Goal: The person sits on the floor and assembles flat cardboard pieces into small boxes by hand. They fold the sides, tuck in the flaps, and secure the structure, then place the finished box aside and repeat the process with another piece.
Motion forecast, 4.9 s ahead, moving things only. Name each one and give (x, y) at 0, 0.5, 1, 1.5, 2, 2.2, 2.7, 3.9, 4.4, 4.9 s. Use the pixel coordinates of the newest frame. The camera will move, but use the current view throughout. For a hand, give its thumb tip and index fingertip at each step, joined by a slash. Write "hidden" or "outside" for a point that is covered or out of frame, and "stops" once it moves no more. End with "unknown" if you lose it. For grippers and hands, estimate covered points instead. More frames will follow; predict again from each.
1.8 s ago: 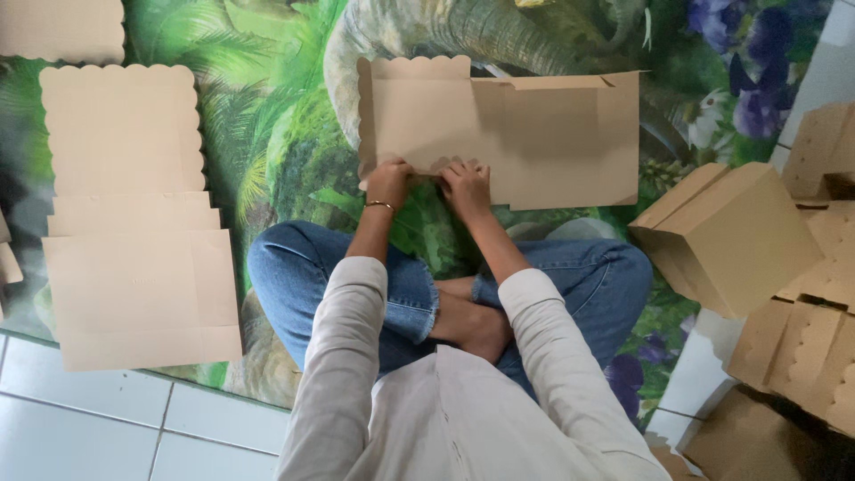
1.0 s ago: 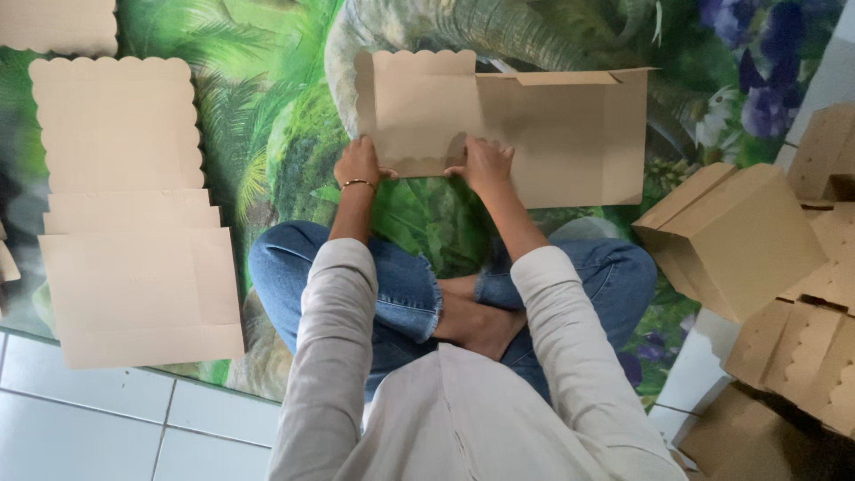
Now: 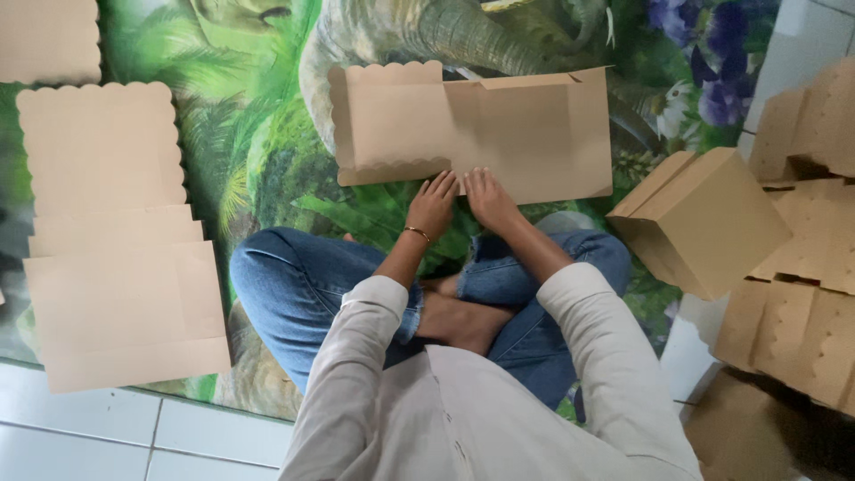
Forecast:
scalloped brown cardboard box blank: (468, 131) (451, 143) (448, 135) (448, 134) (367, 137) (366, 138) (363, 138) (361, 127) stops
left hand: (446, 209)/(457, 182) (427, 188)/(425, 184) (425, 183)/(417, 178) (427, 178)/(431, 156) (349, 168)/(347, 158) (374, 182)/(376, 174) (399, 202)/(400, 197) (392, 164)/(393, 138) (411, 186)/(382, 123) (399, 185)/(365, 113)
right hand: (472, 193)/(467, 175) (450, 192)/(448, 187) (458, 182)/(464, 178) (450, 182)/(481, 160) (448, 232)/(442, 196) (452, 222)/(446, 195) (448, 200)/(445, 193) (434, 178)/(451, 136) (480, 183)/(492, 120) (489, 183)/(516, 119)

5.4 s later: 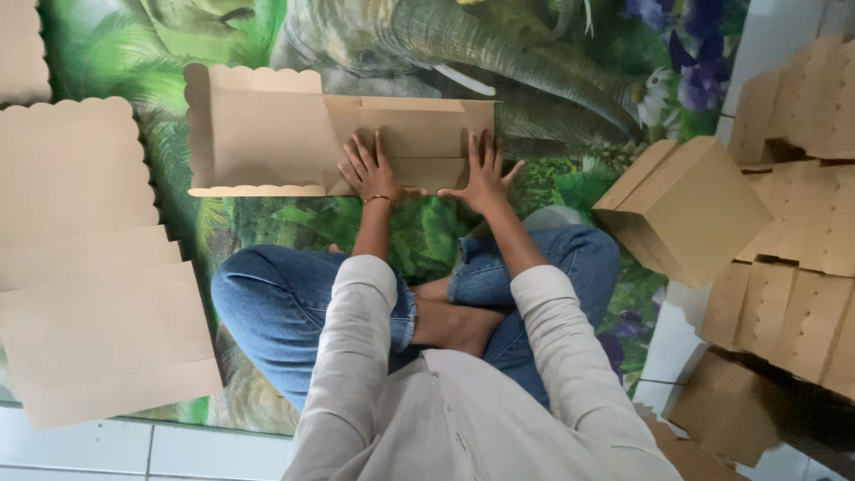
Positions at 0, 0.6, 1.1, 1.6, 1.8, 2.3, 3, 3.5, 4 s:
scalloped brown cardboard box blank: (341, 142) (342, 140) (351, 144) (356, 126) (398, 115) (396, 106) (351, 111) stops
left hand: (421, 195)/(375, 131) (409, 176)/(391, 149) (404, 199)/(364, 186) (418, 210)/(417, 195) (395, 211)/(394, 203) (370, 195)/(379, 193) (410, 226)/(389, 190) (409, 225)/(394, 175) (416, 220)/(393, 173)
right hand: (440, 191)/(471, 132) (426, 178)/(438, 144) (437, 186)/(461, 152) (421, 243)/(422, 238) (420, 249)/(416, 235) (420, 254)/(410, 216) (428, 238)/(426, 220) (429, 232)/(425, 219) (426, 224)/(426, 203)

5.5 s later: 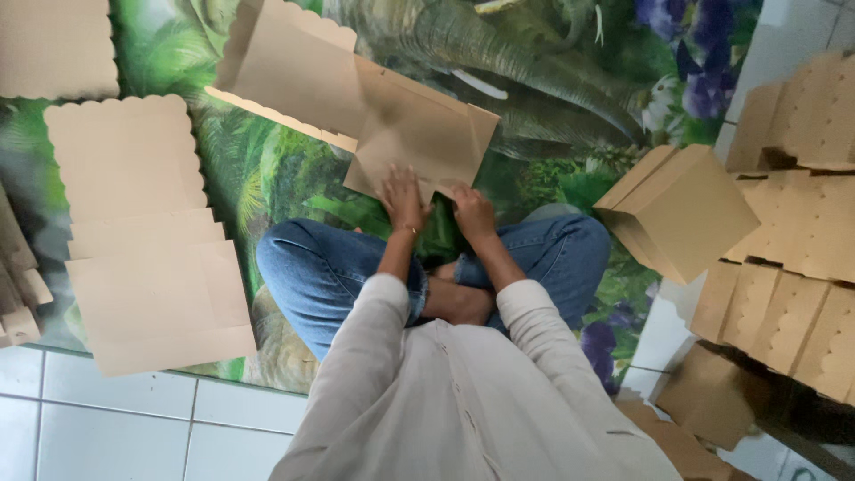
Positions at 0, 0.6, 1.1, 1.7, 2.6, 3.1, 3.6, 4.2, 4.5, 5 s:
scalloped brown cardboard box blank: (362, 110) (383, 119) (412, 107) (418, 117) (417, 118) (421, 120) stops
left hand: (433, 208)/(409, 164) (416, 234)/(402, 204) (391, 207)/(387, 200) (424, 209)/(420, 199) (437, 220)/(427, 219) (440, 219)/(428, 219) (431, 213)/(430, 228) (444, 220)/(439, 218) stops
right hand: (456, 201)/(454, 188) (452, 188)/(453, 158) (471, 211)/(494, 171) (465, 205)/(470, 225) (452, 216)/(462, 229) (443, 216)/(444, 221) (439, 216)/(440, 221) (444, 215)/(446, 220) stops

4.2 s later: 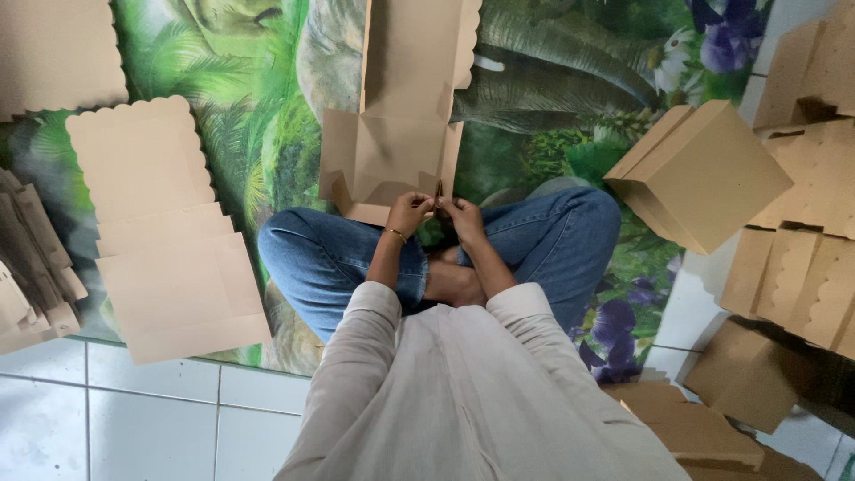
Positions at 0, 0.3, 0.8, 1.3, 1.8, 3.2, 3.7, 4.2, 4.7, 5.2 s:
scalloped brown cardboard box blank: (406, 106) (408, 107) (408, 107) (404, 106) (406, 108) (405, 103) (422, 100) (427, 101) (438, 102) (437, 102)
left hand: (438, 202)/(435, 201) (432, 201)/(430, 199) (437, 201)/(434, 200) (447, 201)/(441, 198) (444, 199)/(442, 197) (358, 194)/(329, 172) (388, 202)/(384, 202) (397, 199)/(391, 198) (394, 198)/(387, 197) (409, 198)/(405, 199)
right hand: (438, 197)/(440, 202) (440, 200)/(440, 202) (443, 200)/(445, 201) (448, 199)/(454, 200) (450, 200)/(451, 203) (451, 191)/(470, 188) (400, 205)/(407, 212) (411, 200)/(422, 215) stops

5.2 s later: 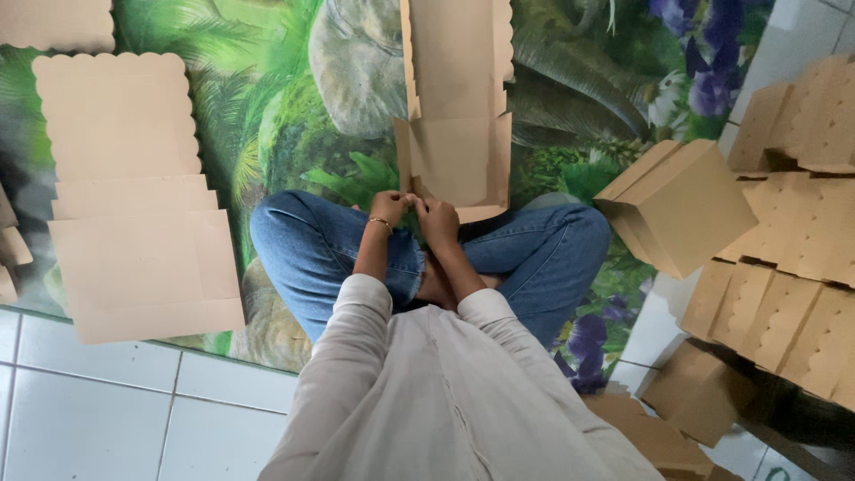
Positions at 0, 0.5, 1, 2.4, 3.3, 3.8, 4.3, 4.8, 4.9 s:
right hand: (420, 199)/(424, 212) (419, 200)/(426, 200) (424, 195)/(421, 195) (439, 224)/(433, 217) stops

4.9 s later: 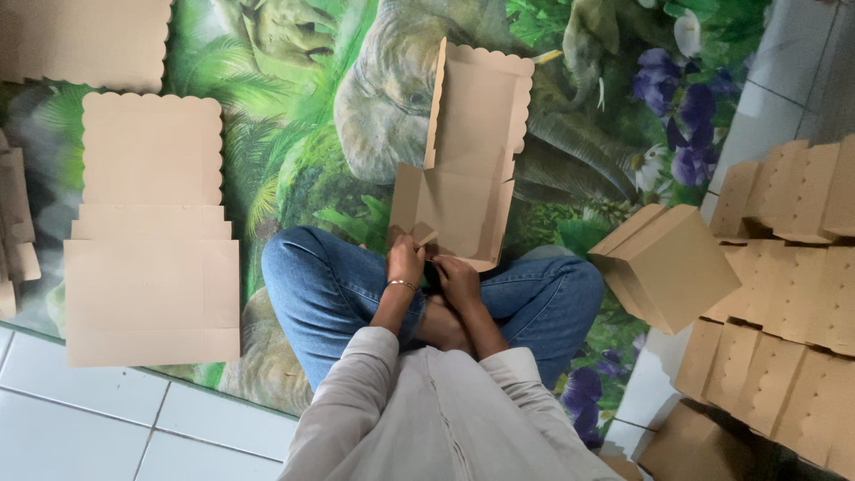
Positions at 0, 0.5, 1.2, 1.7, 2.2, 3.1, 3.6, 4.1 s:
left hand: (422, 248)/(415, 248) (422, 246)/(415, 245) (424, 245)/(415, 245) (424, 243)/(416, 246) (426, 243)/(420, 243) (406, 229)/(391, 220) (414, 236)/(411, 240) (420, 238)/(415, 239)
right hand: (435, 265)/(431, 259) (435, 265)/(431, 259) (434, 264)/(430, 259) (435, 265)/(430, 259) (436, 264)/(432, 259) (427, 237)/(429, 242) stops

